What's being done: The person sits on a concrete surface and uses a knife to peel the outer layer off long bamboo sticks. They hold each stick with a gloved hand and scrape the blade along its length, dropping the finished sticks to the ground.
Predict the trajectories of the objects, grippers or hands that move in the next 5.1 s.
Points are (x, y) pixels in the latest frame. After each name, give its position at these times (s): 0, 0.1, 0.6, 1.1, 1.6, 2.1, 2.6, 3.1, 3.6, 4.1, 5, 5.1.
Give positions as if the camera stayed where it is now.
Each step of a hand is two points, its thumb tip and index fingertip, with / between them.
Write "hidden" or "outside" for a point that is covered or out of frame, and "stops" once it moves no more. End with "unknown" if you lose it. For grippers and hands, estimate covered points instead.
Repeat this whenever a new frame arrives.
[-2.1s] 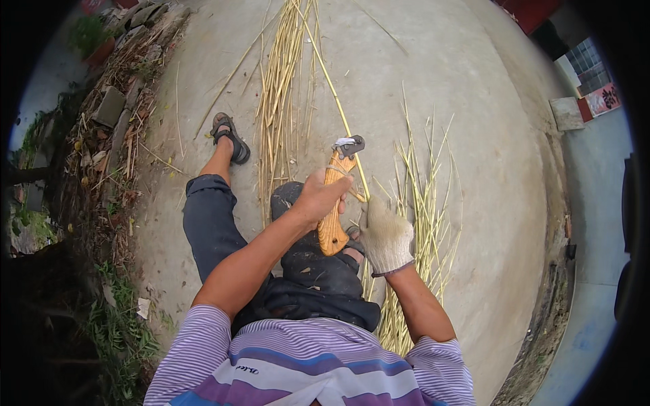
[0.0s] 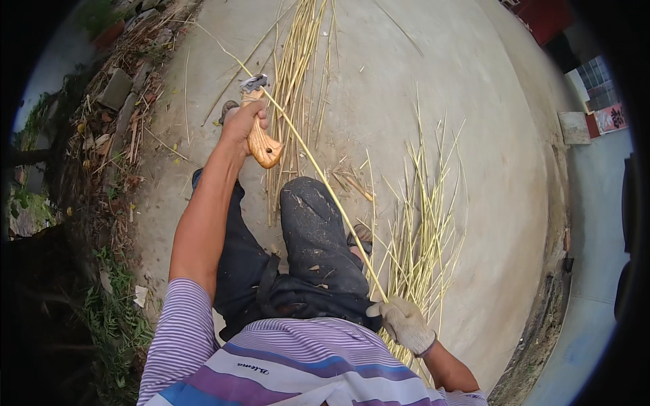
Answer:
wooden-handled peeling knife: (258, 122) (233, 111) (317, 151) (151, 101) (223, 147) (248, 152) (258, 142) (251, 146) (261, 152) (260, 160) stops
long thin bamboo stick: (311, 159) (297, 164) (348, 151) (328, 208) (431, 235) hidden hidden hidden hidden hidden hidden hidden
long thin bamboo stick: hidden hidden hidden hidden hidden hidden (320, 69) (333, 61) (358, 87) (386, 106) (508, 161) (510, 128)
left hand: (265, 103)/(264, 107) (238, 91)/(237, 94) (328, 131)/(325, 137) (153, 83)/(151, 87) (230, 125)/(228, 130) (257, 136)/(254, 139) (267, 138)/(260, 145) (259, 139)/(254, 146) (267, 136)/(262, 141) (265, 145)/(259, 151) stops
right hand: (386, 307)/(374, 316) (398, 344)/(393, 345) (387, 275)/(382, 272) (405, 346)/(408, 344) (420, 340)/(419, 343) (418, 294)/(421, 297) (318, 143)/(325, 142) (334, 160)/(335, 157) (379, 244)/(379, 230) (432, 294)/(434, 290) (448, 354)/(446, 353) (447, 358)/(444, 357)

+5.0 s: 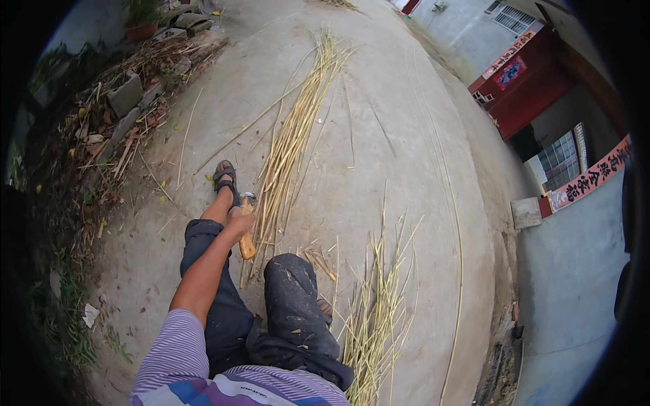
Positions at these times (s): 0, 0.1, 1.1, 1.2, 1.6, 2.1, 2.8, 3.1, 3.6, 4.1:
wooden-handled peeling knife: (246, 225) (250, 228) (276, 334) (277, 333) (277, 318) (285, 272) (285, 308) (327, 235) (372, 201) (334, 211)
long thin bamboo stick: (460, 254) (465, 228) (381, 209) (380, 211) (368, 229) (364, 211) (412, 208) (403, 188) (412, 142) (349, 200)
left hand: (257, 216)/(252, 224) (259, 216)/(254, 221) (293, 341)/(277, 334) (293, 338)/(277, 331) (291, 323)/(276, 317) (296, 279)/(282, 262) (289, 322)/(279, 303) (342, 246)/(328, 230) (399, 198)/(384, 195) (351, 198)/(344, 202)
right hand: outside outside (376, 203)/(365, 202) (374, 205)/(363, 204) (349, 236)/(345, 231) (401, 168)/(388, 166) (462, 152)/(452, 140) (458, 143)/(445, 132) (381, 225)/(372, 220) (364, 348)/(357, 346)

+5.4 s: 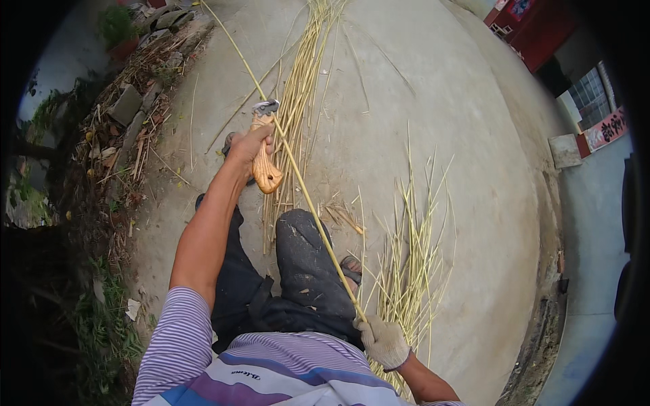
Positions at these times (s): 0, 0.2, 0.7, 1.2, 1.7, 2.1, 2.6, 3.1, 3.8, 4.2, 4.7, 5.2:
wooden-handled peeling knife: (264, 147) (240, 138) (294, 195) (296, 183) (272, 168) (181, 116) (238, 195) (251, 185) (251, 178) (250, 179) (256, 187) (242, 192)
long thin bamboo stick: (290, 157) (278, 168) (293, 139) (319, 181) (316, 207) (385, 196) (407, 268) hidden hidden hidden hidden hidden
long thin bamboo stick: hidden hidden hidden hidden hidden hidden hidden hidden (319, 92) (338, 121) (378, 136) (471, 176)
left hand: (272, 126)/(269, 132) (247, 118)/(244, 124) (298, 170)/(296, 177) (306, 163)/(302, 169) (286, 150)/(284, 155) (187, 100)/(186, 105) (243, 174)/(241, 177) (261, 168)/(257, 172) (258, 177)/(248, 184) (258, 172)/(251, 177) (261, 170)/(254, 176) (248, 177)/(243, 183)
right hand: (362, 328)/(360, 327) (376, 363)/(377, 360) (351, 268)/(346, 270) (376, 339)/(371, 337) (366, 324)/(363, 324) (397, 349)/(393, 348) (393, 365)/(395, 366) (372, 265)/(374, 267) (314, 159)/(319, 159) (349, 257)/(346, 252) (410, 295)/(409, 298) (448, 361)/(449, 361)

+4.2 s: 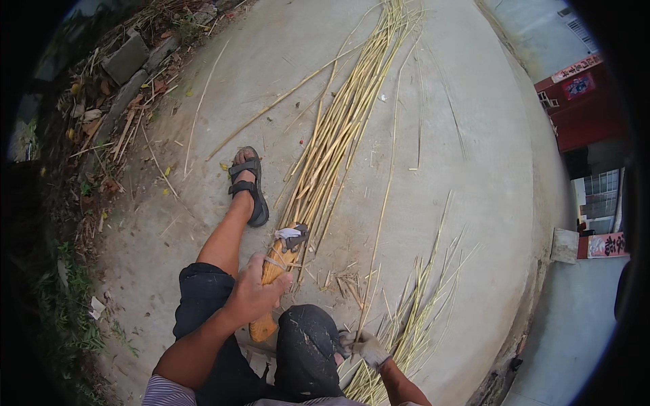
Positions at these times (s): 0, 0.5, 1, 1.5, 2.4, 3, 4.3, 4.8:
wooden-handled peeling knife: (274, 277) (272, 259) (251, 256) (288, 396) outside outside (344, 304) (349, 336)
long thin bamboo stick: (389, 183) (435, 239) (497, 315) (461, 345) (450, 337) (446, 346) (374, 304) (407, 282)
left hand: (290, 276)/(275, 269) (285, 243)/(272, 242) (264, 242)/(254, 244) (312, 395)/(299, 390) outside outside (377, 286)/(367, 289) (381, 320)/(367, 321)
right hand: (350, 344)/(347, 336) (396, 397)/(393, 396) outside (438, 369)/(421, 366) (459, 331)/(441, 316) (460, 340)/(448, 323) outside (379, 390)/(370, 383)

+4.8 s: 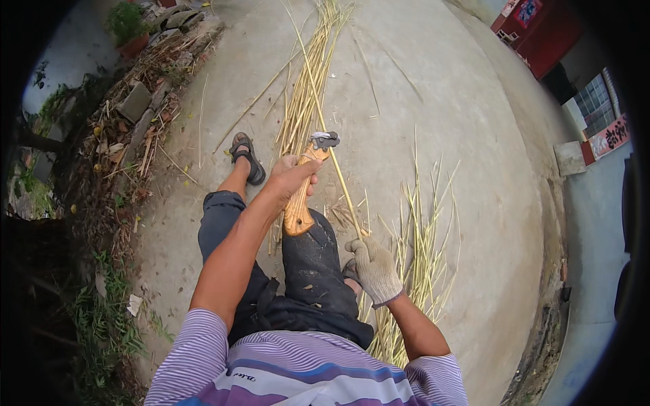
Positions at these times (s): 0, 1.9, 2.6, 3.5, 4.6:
wooden-handled peeling knife: (306, 183) (196, 148) (138, 150) (256, 173) (261, 178)
long thin bamboo stick: (323, 127) (285, 215) (446, 259) hidden hidden
left hand: (320, 160)/(314, 168) (198, 130)/(198, 134) (136, 128)/(136, 132) (259, 157)/(257, 161) (269, 165)/(264, 171)
right hand: (360, 246)/(354, 250) (397, 341)/(400, 339) (475, 378)/(476, 375) (430, 280)/(431, 281) (369, 202)/(368, 206)

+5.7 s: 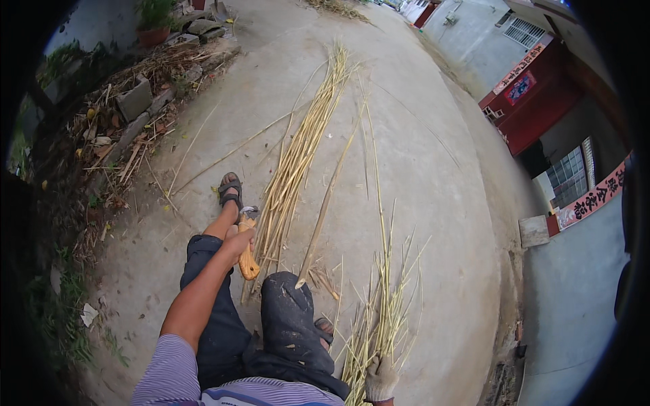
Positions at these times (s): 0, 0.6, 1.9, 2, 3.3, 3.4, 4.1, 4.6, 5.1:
wooden-handled peeling knife: (247, 244) (242, 248) (285, 347) (286, 349) (286, 355) (286, 355) (287, 358) (276, 362) (282, 354)
long thin bamboo stick: (381, 218) (357, 285) stops
long thin bamboo stick: hidden (332, 190) (405, 244) (408, 247) (421, 271) (419, 270) (418, 282) (417, 281) (413, 269)
left hand: (255, 230)/(252, 232) (251, 235)/(247, 242) (296, 358)/(285, 346) (297, 360)/(286, 347) (289, 366)/(277, 350) (289, 366)/(277, 350) (288, 368)/(279, 350) (280, 374)/(266, 357) (286, 366)/(276, 349)
right hand: (375, 357)/(378, 354) (359, 375)/(353, 375) (380, 268)/(362, 265) (379, 277)/(360, 273) (424, 268)/(408, 282) (421, 266)/(406, 280) (420, 278)/(402, 291) (422, 276)/(409, 290) (430, 250)/(415, 254)

